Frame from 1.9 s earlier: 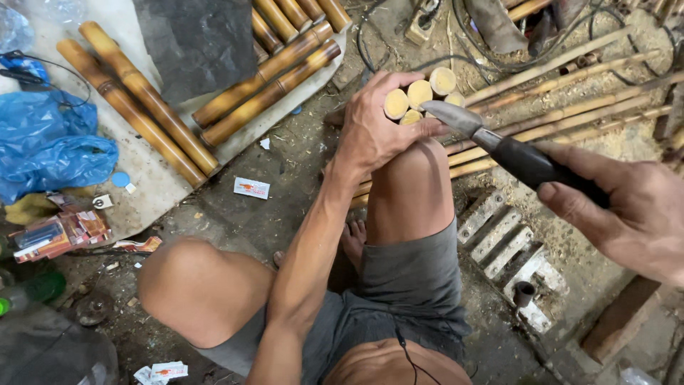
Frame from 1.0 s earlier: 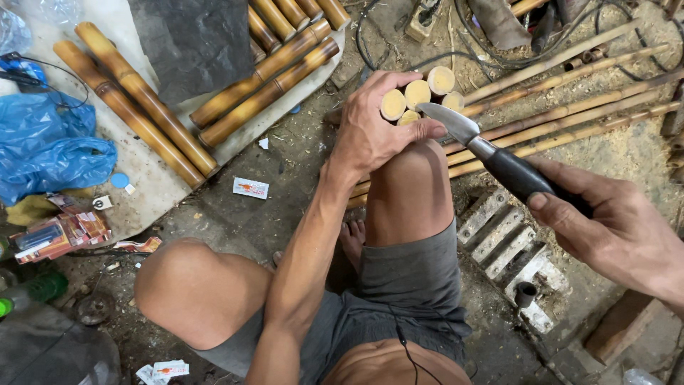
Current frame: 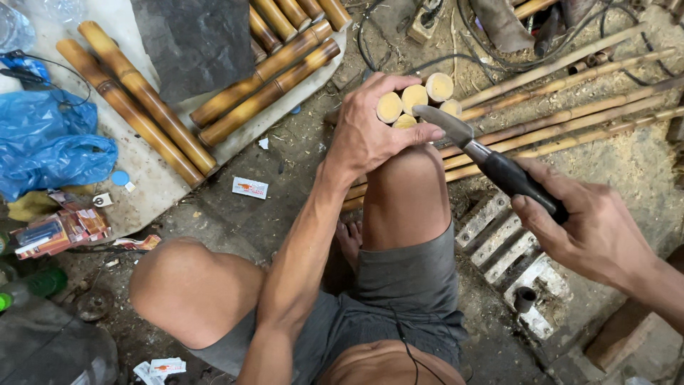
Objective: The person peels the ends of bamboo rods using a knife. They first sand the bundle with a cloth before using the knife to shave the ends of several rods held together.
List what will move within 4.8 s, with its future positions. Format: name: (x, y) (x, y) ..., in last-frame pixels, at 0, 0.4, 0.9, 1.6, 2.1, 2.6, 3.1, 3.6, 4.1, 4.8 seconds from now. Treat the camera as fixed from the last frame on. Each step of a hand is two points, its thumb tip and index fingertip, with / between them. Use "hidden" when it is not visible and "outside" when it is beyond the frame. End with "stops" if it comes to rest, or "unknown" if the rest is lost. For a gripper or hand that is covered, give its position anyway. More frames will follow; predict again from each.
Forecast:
black-handled knife: (486, 160) (479, 158) (458, 162) (485, 158) (469, 170) (475, 166) (495, 168) (495, 157) (500, 158) (513, 129)
left hand: (441, 142)/(420, 88) (438, 137)/(418, 88) (436, 140)/(417, 88) (410, 89)/(403, 113) (426, 131)/(417, 86) (419, 100)/(422, 87) (424, 98)/(422, 90) (453, 123)/(443, 70) (457, 122)/(440, 74) (455, 124)/(439, 74)
right hand: (525, 213)/(519, 165) (510, 201)/(498, 169) (483, 208)/(469, 179) (504, 210)/(501, 178) (495, 218)/(492, 183) (493, 217)/(483, 187) (511, 214)/(512, 185) (515, 206)/(517, 172) (521, 208)/(526, 172) (560, 174)/(542, 135)

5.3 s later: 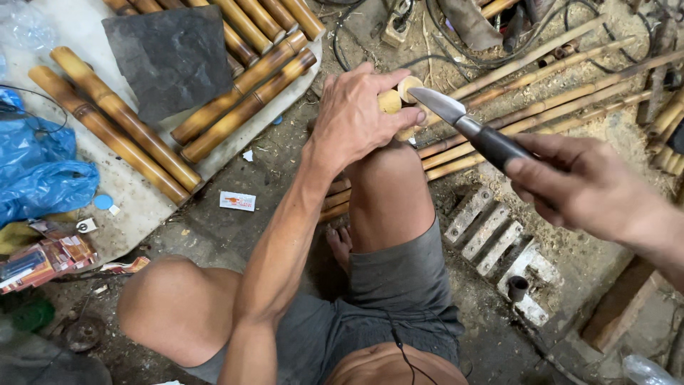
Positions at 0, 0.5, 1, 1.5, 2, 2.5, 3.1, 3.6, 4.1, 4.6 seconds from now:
black-handled knife: (479, 135) (451, 154) (439, 156) (470, 111) (461, 157) (452, 157) (447, 162) (456, 154) (454, 149) (446, 152)
left hand: (426, 125)/(406, 77) (425, 122)/(404, 76) (422, 121)/(402, 74) (418, 95)/(406, 78) (405, 87)/(406, 81) (405, 87)/(405, 84) (409, 114)/(403, 76) (425, 124)/(407, 81) (423, 121)/(405, 81) (422, 117)/(408, 82)
right hand: (520, 180)/(510, 173) (472, 198)/(458, 172) (454, 195)/(442, 170) (481, 163)/(469, 136) (479, 198)/(475, 174) (470, 199)/(462, 179) (467, 197)/(452, 184) (471, 192)/(460, 172) (470, 185)/(457, 167) (457, 189)/(448, 174)

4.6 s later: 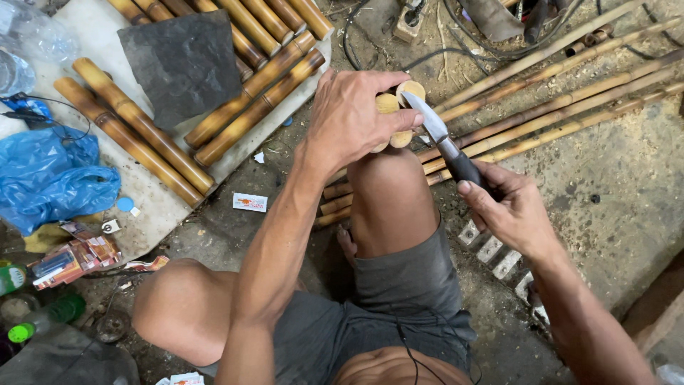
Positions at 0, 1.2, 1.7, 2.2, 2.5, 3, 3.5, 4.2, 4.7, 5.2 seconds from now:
black-handled knife: (453, 156) (476, 156) (480, 151) (486, 87) (493, 110) (514, 144) (509, 150) (492, 162) (486, 162) (472, 162)
left hand: (425, 122)/(411, 85) (420, 125)/(412, 88) (427, 121)/(413, 89) (425, 145)/(414, 88) (418, 148)/(412, 89) (403, 92)/(393, 114) (396, 129)/(406, 88) (391, 128)/(407, 89) (395, 126)/(407, 89) (389, 123)/(404, 86)
right hand: (464, 196)/(456, 179) (489, 196)/(493, 168) (494, 193)/(497, 160) (519, 98)/(519, 82) (526, 148)/(518, 118) (543, 176)/(542, 140) (542, 186)/(538, 145) (523, 189)/(514, 154) (525, 171)/(522, 146) (482, 171)/(514, 152)

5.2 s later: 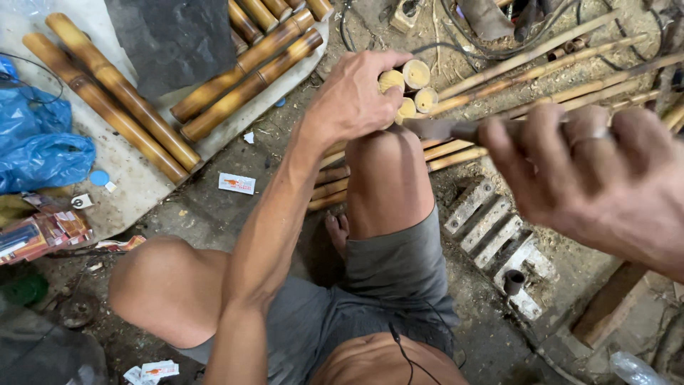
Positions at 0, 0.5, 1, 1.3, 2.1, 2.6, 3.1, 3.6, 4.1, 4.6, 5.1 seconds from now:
black-handled knife: (481, 132) (474, 134) (467, 163) (472, 156) (450, 185) (453, 183) (441, 182) (454, 145) (456, 180) (450, 185) (454, 181)
left hand: (396, 95)/(410, 61) (391, 93)/(403, 59) (393, 90)/(405, 56) (417, 113)/(408, 58) (399, 99)/(408, 57) (397, 93)/(410, 57) (392, 90)/(406, 55) (394, 81)/(406, 54) (398, 100)/(409, 56) stops
right hand: (491, 140)/(523, 121) (510, 156)/(499, 129) (485, 188)/(466, 180) (482, 185)/(474, 187) (459, 213)/(450, 213) (461, 213)/(455, 218) (451, 207)/(434, 205) (454, 180)/(443, 181) (455, 208)/(456, 193) (450, 211)/(439, 183) (455, 208)/(442, 204)

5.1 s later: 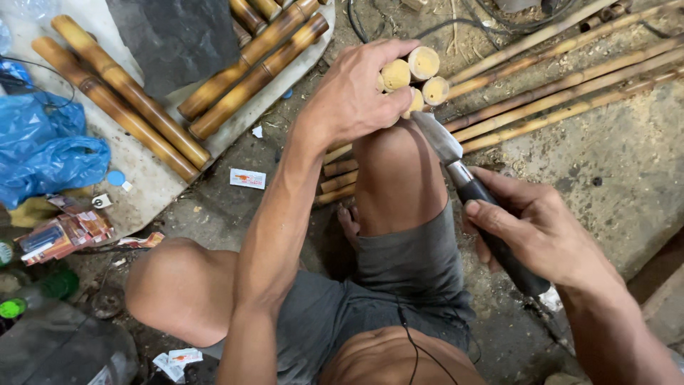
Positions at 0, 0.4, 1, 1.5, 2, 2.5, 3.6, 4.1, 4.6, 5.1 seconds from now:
black-handled knife: (468, 185) (453, 185) (443, 188) (432, 188) (436, 183) (434, 194) (431, 192) stops
right hand: (469, 215)/(455, 209) (454, 211)/(439, 179) (447, 211)/(427, 189) (437, 211)/(424, 177) (439, 207)/(427, 176) (435, 217)/(425, 182) (430, 214)/(427, 177) (425, 215)/(426, 174) (422, 210)/(425, 168) (424, 216)/(425, 177)

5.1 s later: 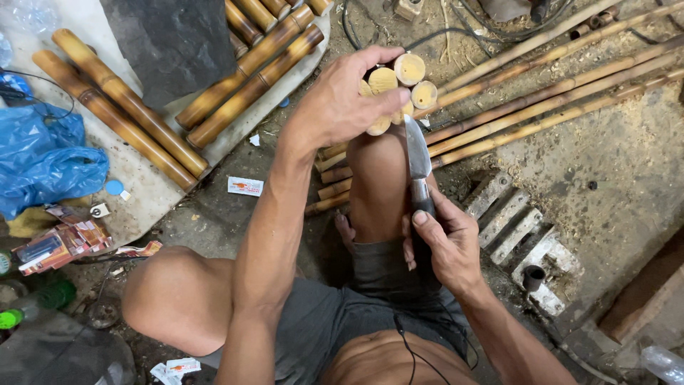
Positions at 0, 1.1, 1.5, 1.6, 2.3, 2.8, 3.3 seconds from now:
black-handled knife: (421, 197) (426, 196) (417, 193) (413, 195) (455, 129) (425, 83) (402, 103)
bundle of short bamboo rods: (391, 91) (390, 94) (388, 95) (387, 96) (365, 64) (370, 46) (376, 44)
left hand: (406, 104)/(401, 57) (370, 98)/(395, 63) (362, 133)/(390, 62) (361, 133)/(390, 63) (349, 92)/(352, 36) (361, 69)/(353, 19) (363, 69)/(356, 20)
right hand: (419, 222)/(420, 183) (422, 220)/(422, 192) (412, 222)/(417, 180) (409, 222)/(409, 185) (445, 171)/(459, 131) (425, 121)/(424, 103) (416, 140)/(417, 113)

